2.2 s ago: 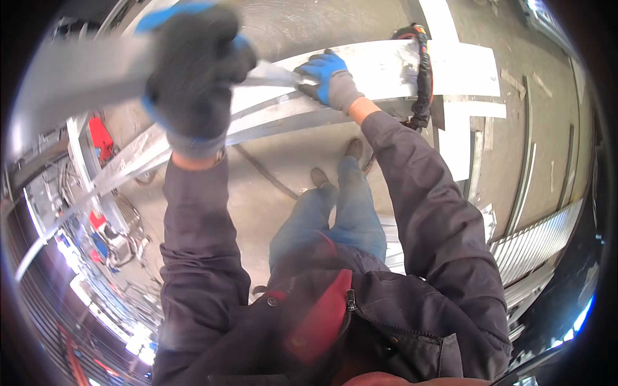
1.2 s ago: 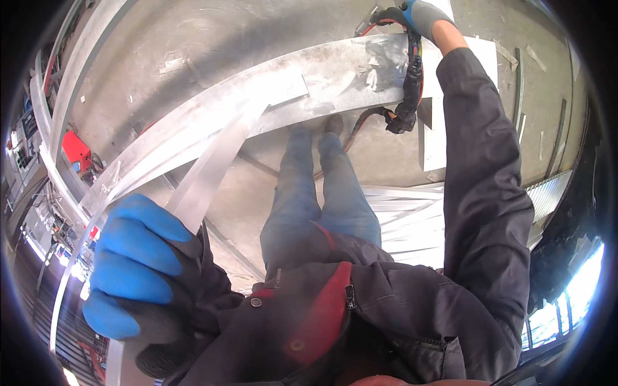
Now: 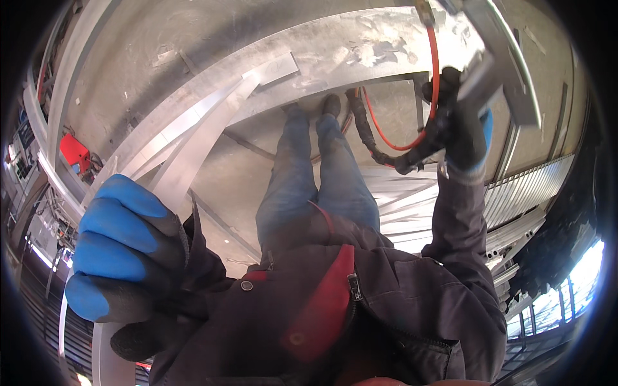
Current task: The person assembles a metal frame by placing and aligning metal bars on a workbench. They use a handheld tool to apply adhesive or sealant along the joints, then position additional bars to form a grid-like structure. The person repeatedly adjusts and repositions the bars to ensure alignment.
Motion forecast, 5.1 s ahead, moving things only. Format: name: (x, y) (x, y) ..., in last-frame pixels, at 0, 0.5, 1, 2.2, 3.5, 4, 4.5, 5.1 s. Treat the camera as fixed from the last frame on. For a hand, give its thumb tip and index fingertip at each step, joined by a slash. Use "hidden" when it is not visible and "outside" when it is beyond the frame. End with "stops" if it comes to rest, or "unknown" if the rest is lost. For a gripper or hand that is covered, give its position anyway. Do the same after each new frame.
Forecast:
handheld welding gun with cable: (492, 63) (374, 105) (344, 109) (343, 107) (358, 122) (359, 175) (275, 192) (244, 212)
long flexible metal strip: (176, 183) (176, 182) (178, 186) (181, 189) (180, 192) (95, 322) (97, 315) hidden
left hand: (144, 358)/(142, 298) (137, 354)/(138, 298) (160, 352)/(142, 304) (144, 313)/(132, 299) (149, 374)/(148, 313) (117, 293)/(147, 262) (113, 357)/(31, 273) (212, 376)/(200, 354)
right hand: (460, 94)/(441, 72) (379, 136)/(368, 136) (351, 138)/(342, 140) (343, 142)/(334, 128) (358, 159)/(351, 142) (367, 218)/(359, 186) (292, 228)/(299, 200) (245, 247)/(247, 231)

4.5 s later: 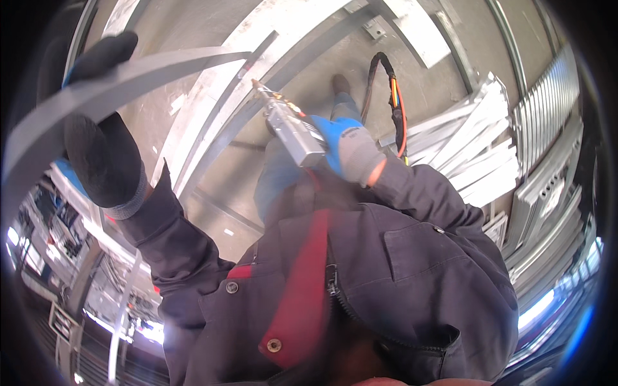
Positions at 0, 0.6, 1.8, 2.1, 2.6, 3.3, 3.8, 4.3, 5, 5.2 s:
handheld welding gun with cable: (292, 130) (265, 170) (249, 181) (238, 184) (174, 169) (139, 187) (142, 192) (141, 191) (145, 184) (143, 182)
long flexible metal strip: (92, 96) hidden (82, 126) stops
long flexible metal strip: (126, 294) (126, 294) (126, 294) (126, 294) (113, 280) (117, 254) (123, 238) (120, 222) stops
left hand: (79, 104)/(79, 47) (142, 70)/(148, 37) (172, 213)/(157, 201) (161, 253)/(158, 248) (146, 253)/(129, 246) (145, 247)/(136, 238) (157, 226)/(146, 225) (159, 219)/(154, 217) stops
right hand: (315, 149)/(311, 119) (279, 195)/(277, 176) (262, 202)/(256, 189) (251, 205)/(244, 194) (182, 181)/(184, 165) (138, 192)/(146, 184) (141, 192)/(154, 193) (142, 196)/(149, 186) (143, 189)/(149, 176) (144, 188)/(150, 176)

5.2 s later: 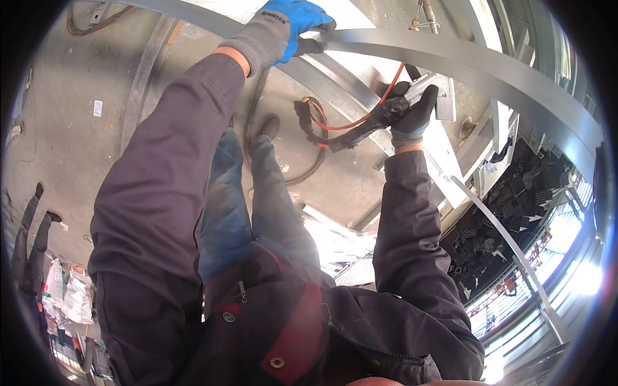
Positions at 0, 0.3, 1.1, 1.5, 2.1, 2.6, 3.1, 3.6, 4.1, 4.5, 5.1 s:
handheld welding gun with cable: (436, 87) (436, 82) (437, 92) (438, 93) (438, 95) (439, 94) (435, 77) (435, 79) (435, 86) (438, 100) (440, 102)
long flexible metal strip: (473, 64) (478, 56) (467, 65) (464, 68) (465, 69) (484, 85) (518, 98) (563, 151) (499, 96) (477, 85) (468, 77)
left hand: (319, 47)/(330, 28) (319, 48)/(333, 25) (329, 49)/(335, 34) (328, 47)/(336, 34) (326, 48)/(334, 36) (328, 51)/(335, 40) (315, 40)/(343, 8) (319, 45)/(333, 28) (318, 44)/(327, 26) (322, 43)/(329, 25) (327, 49)/(333, 34)
right hand: (434, 89)/(411, 72) (433, 88)/(409, 70) (433, 91)/(413, 75) (432, 92)/(412, 79) (432, 91)/(415, 81) (428, 91)/(408, 79) (421, 84)/(403, 69) (403, 83)/(398, 77) (426, 89)/(401, 81) (423, 95)/(408, 84) (430, 94)/(413, 84)

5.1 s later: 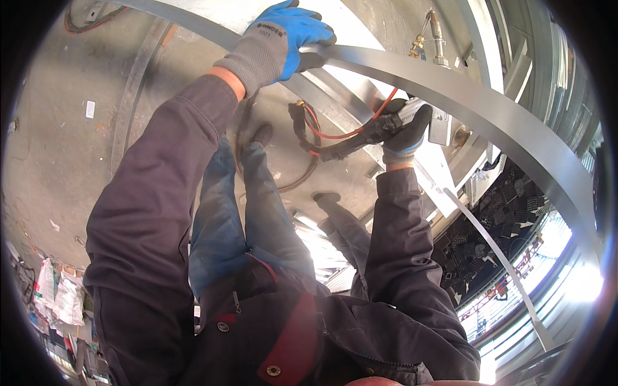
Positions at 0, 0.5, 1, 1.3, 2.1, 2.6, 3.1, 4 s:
handheld welding gun with cable: (436, 116) (435, 115) (435, 111) (434, 106) (435, 109) (435, 109) (435, 103) (435, 103)
long flexible metal strip: (473, 100) (473, 101) (478, 101) (482, 90) (479, 96) (479, 97) (477, 86) (479, 85)
left hand: (321, 59)/(329, 43) (321, 61)/(329, 43) (322, 62)/(330, 45) (318, 59)/(328, 47) (316, 52)/(331, 43) (314, 52)/(338, 43) (309, 51)/(332, 47) (317, 59)/(331, 49)

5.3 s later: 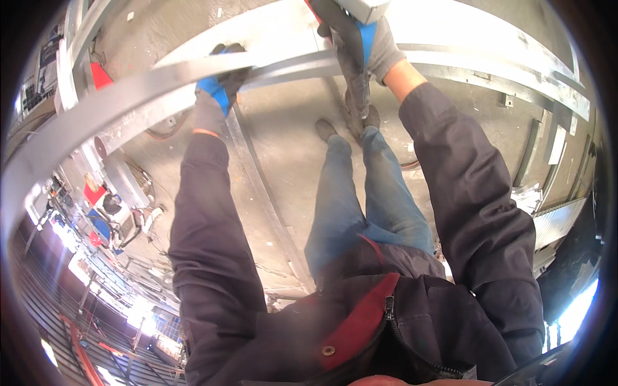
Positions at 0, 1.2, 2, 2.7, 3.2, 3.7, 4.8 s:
handheld welding gun with cable: (359, 12) (358, 9) (377, 113) (332, 108) (331, 104) (333, 103) (338, 112)
long flexible metal strip: (87, 118) (136, 176) (83, 137) (83, 146) (93, 153) stops
left hand: (247, 63)/(242, 54) (246, 71)/(247, 63) (256, 66)/(249, 61) (254, 67)/(250, 59) (255, 66)/(250, 61) (252, 67)/(250, 56) (258, 68)/(253, 62)
right hand: (315, 18)/(321, 20) (331, 27)/(329, 25) (371, 147)/(358, 143) (316, 139)/(309, 132) (312, 141)/(307, 134) (315, 152)/(309, 128) (322, 153)/(317, 139)

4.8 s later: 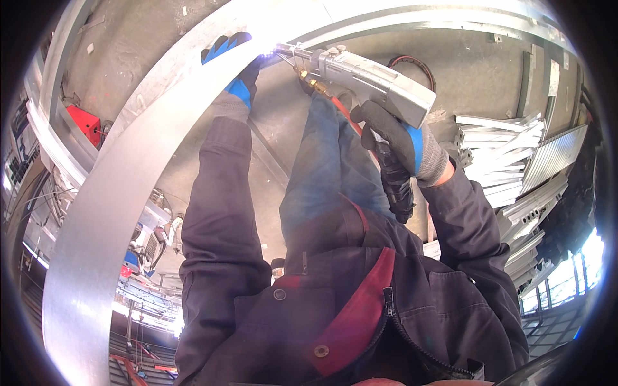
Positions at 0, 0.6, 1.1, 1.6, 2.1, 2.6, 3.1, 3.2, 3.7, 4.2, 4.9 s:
handheld welding gun with cable: (372, 82) (400, 117) (437, 161) (411, 207) (286, 193) (245, 138) (236, 133) (237, 134) (237, 131) (242, 129) (270, 161)
long flexible metal strip: (111, 193) (78, 181) (53, 281) outside hidden hidden hidden hidden hidden hidden hidden
left hand: (263, 52)/(256, 47) (259, 55)/(248, 37) unknown
right hand: (366, 125)/(356, 112) (390, 158)/(381, 147) (421, 204)/(419, 171) (401, 228)/(394, 206) (284, 224)/(303, 195) (262, 169)/(276, 148) (256, 156)/(267, 142) (255, 156)/(267, 141) (245, 162)/(270, 139) (249, 164)/(274, 142) (275, 198)/(294, 177)

